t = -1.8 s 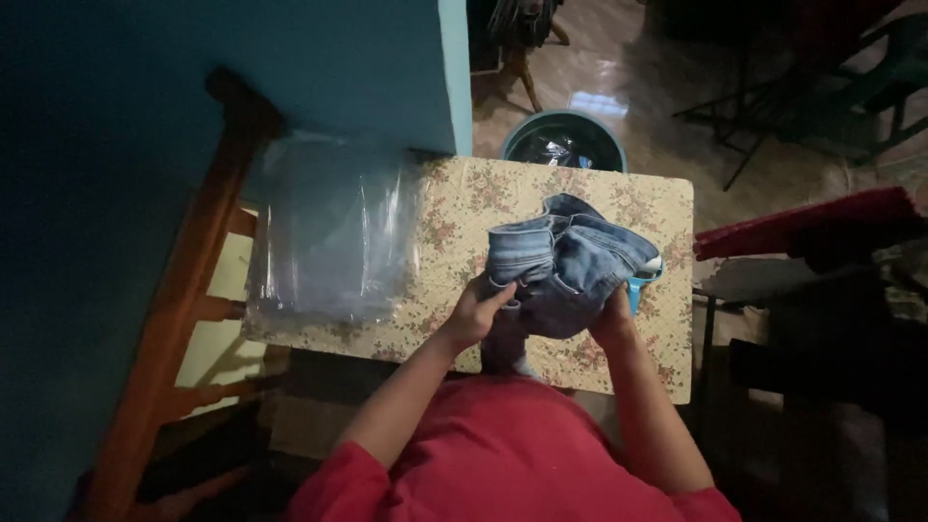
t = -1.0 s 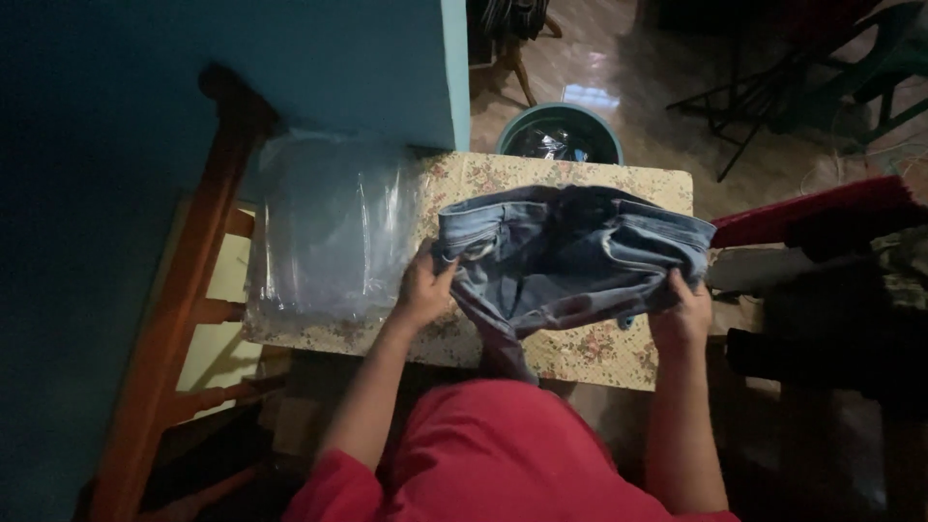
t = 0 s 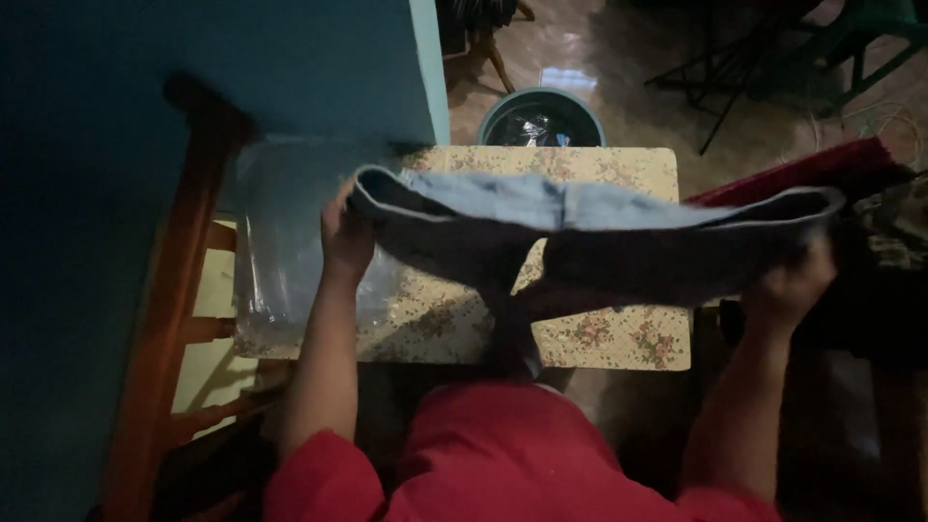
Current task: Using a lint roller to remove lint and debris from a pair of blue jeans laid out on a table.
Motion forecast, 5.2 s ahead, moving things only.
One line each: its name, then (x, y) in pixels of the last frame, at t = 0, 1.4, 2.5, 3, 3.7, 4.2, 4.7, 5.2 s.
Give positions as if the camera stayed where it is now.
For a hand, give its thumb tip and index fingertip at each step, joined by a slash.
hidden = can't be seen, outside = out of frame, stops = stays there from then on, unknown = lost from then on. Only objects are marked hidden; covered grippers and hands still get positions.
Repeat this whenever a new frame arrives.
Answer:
ripped blue jeans: (566, 249) (516, 209) (517, 228) (516, 227) (515, 243) (512, 243) (510, 249) (512, 270)
lint roller with blue handle: (629, 253) (629, 253) (629, 253) (629, 253) (629, 253) (645, 263) (623, 278) (671, 265)
left hand: (366, 193)/(384, 177) (506, 299)/(491, 297) (438, 306)/(438, 311) (394, 313)/(398, 306) (386, 346)/(383, 344) (405, 332)/(404, 334) (391, 322)/(392, 322) (387, 297)/(379, 291)
right hand: (780, 235)/(776, 230) (512, 307)/(516, 313) (594, 309)/(595, 302) (597, 362)/(597, 340) (616, 372)/(630, 372) (638, 288)/(646, 283) (615, 306)/(626, 296) (654, 303)/(668, 296)

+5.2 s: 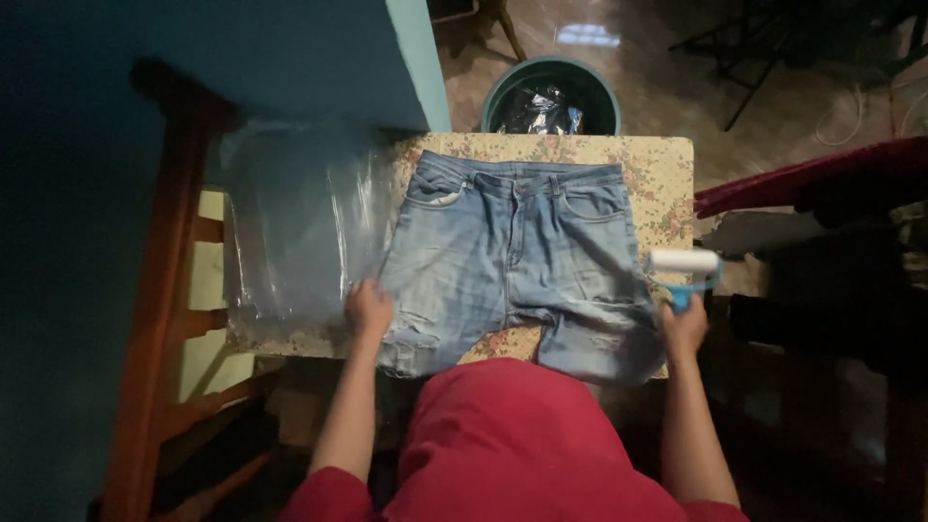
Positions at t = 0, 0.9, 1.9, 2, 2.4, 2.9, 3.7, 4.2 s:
ripped blue jeans: (513, 268) (511, 263) (507, 240) (507, 240) (505, 243) (504, 245) (503, 260) (505, 263)
lint roller with blue handle: (683, 277) (591, 140) (546, 254) (547, 255) (549, 264) stops
left hand: (383, 293)/(375, 286) (456, 187)/(455, 176) (491, 236)/(476, 206) (490, 237)/(476, 209) (494, 239)/(478, 209) (491, 244)/(477, 212) (516, 205)/(514, 203) (518, 202)/(516, 206)
right hand: (664, 305)/(679, 297) (597, 185)/(605, 168) (549, 295)/(561, 282) (546, 290)/(569, 293) (512, 168)/(511, 151) (526, 177)/(526, 175) (532, 202)/(525, 195) (526, 207)/(520, 194)

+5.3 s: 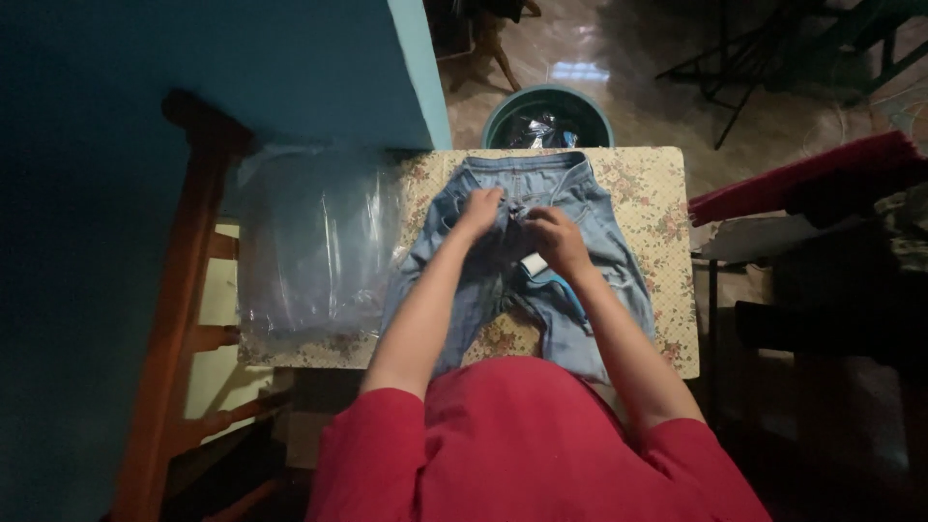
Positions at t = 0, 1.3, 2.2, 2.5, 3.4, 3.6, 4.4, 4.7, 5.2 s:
left hand: (502, 188)/(504, 196) (522, 182)/(512, 180) (507, 266)/(502, 263) (512, 261)/(510, 263) (511, 168)/(500, 160) (508, 183)/(481, 147) (514, 260)/(509, 256) (504, 199)/(501, 182) (504, 190)/(505, 195)
right hand: (528, 229)/(521, 223) (503, 251)/(503, 242) (514, 231)/(514, 230) (522, 188)/(519, 190) (498, 251)/(498, 245) (504, 241)/(504, 239) (521, 183)/(520, 178) (517, 204)/(519, 199) (534, 205)/(547, 195)

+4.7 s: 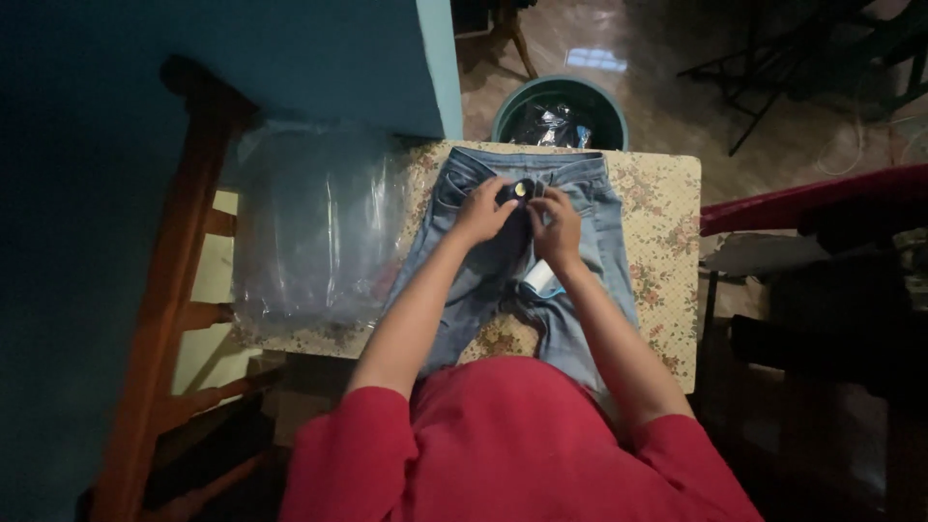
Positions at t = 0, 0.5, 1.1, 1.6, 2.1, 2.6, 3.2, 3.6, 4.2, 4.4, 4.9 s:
left hand: (516, 202)/(513, 183) (515, 189)/(516, 195) (533, 204)/(528, 205) (527, 208)/(524, 213) (525, 206)/(526, 216) (524, 208)/(527, 216) (519, 211)/(517, 223) (519, 215)/(519, 227) (524, 220)/(512, 226) (523, 220)/(515, 234) (517, 216)/(517, 227)
right hand: (528, 207)/(531, 203) (545, 210)/(560, 200) (536, 219)/(535, 218) (535, 215)/(530, 210) (534, 216)/(536, 209) (525, 220)/(530, 217) stops

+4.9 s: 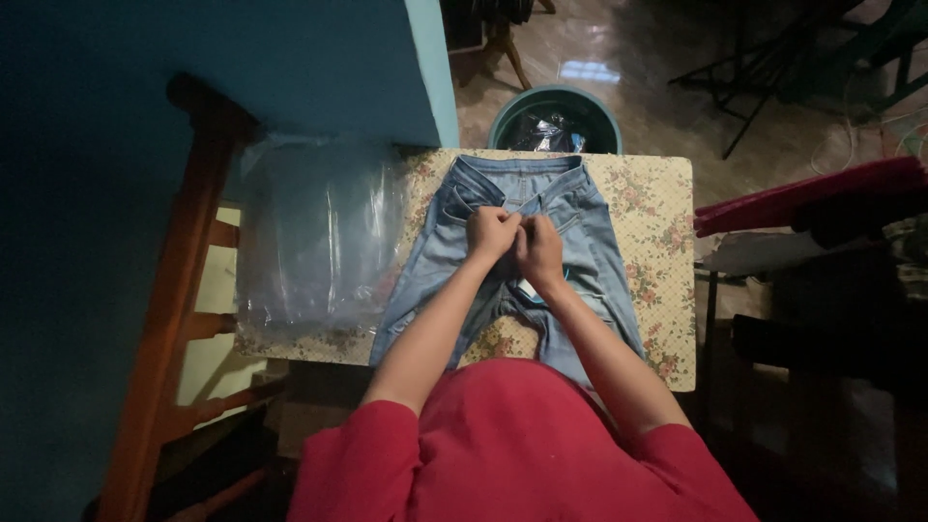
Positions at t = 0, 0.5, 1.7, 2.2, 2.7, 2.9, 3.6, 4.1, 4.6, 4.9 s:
ripped blue jeans: (508, 273) (508, 272) (513, 260) (508, 263) (506, 257) (506, 256) (509, 254) (507, 263) (514, 269) (517, 271)
lint roller with blue handle: (532, 291) (532, 291) (532, 291) (558, 270) (585, 136) (574, 142) (597, 116) (632, 288) (682, 309) (687, 318)
left hand: (512, 219)/(512, 230) (514, 219)/(512, 224) (493, 163)/(488, 147) (441, 200)/(426, 184) (457, 176)/(463, 159) (450, 165)/(450, 159) (439, 170)/(429, 143) (530, 332)/(518, 336) (526, 331)/(523, 330) (524, 354)/(525, 357)
right hand: (519, 228)/(523, 226) (518, 225)/(522, 223) (558, 187)/(569, 171) (575, 304)/(583, 291) (596, 178)/(598, 160) (596, 186)/(595, 167) (602, 162)/(609, 146) (620, 327)/(638, 312) (660, 336)/(675, 332) (668, 349)/(689, 343)

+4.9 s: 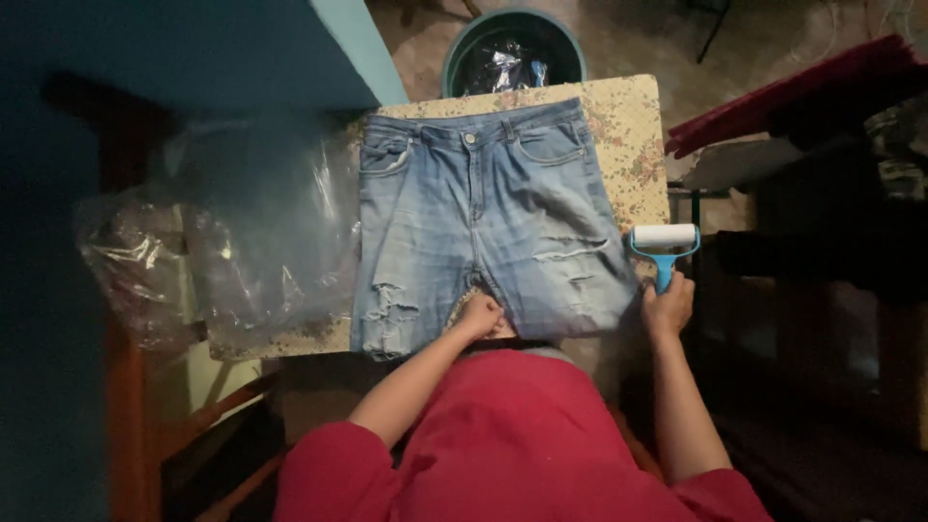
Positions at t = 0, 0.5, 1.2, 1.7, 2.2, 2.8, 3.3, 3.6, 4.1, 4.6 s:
lint roller with blue handle: (664, 252) (531, 229) (549, 199) (560, 109) (506, 205) (438, 264) (440, 162) (400, 240) (405, 181) (448, 168)
left hand: (504, 312)/(506, 315) (479, 298)/(468, 252) (487, 287)/(470, 256) (477, 272)/(456, 239) (459, 306)/(452, 274) (433, 317)/(426, 286) (436, 325)/(411, 284) stops
right hand: (650, 284)/(670, 276) (536, 255)/(541, 243) (556, 233)/(563, 218) (559, 136)/(571, 129) (511, 238)/(522, 226) (442, 292)/(452, 280) (434, 195)/(449, 184) (409, 279)/(418, 261) (413, 223)/(422, 206) (448, 196)/(459, 185)

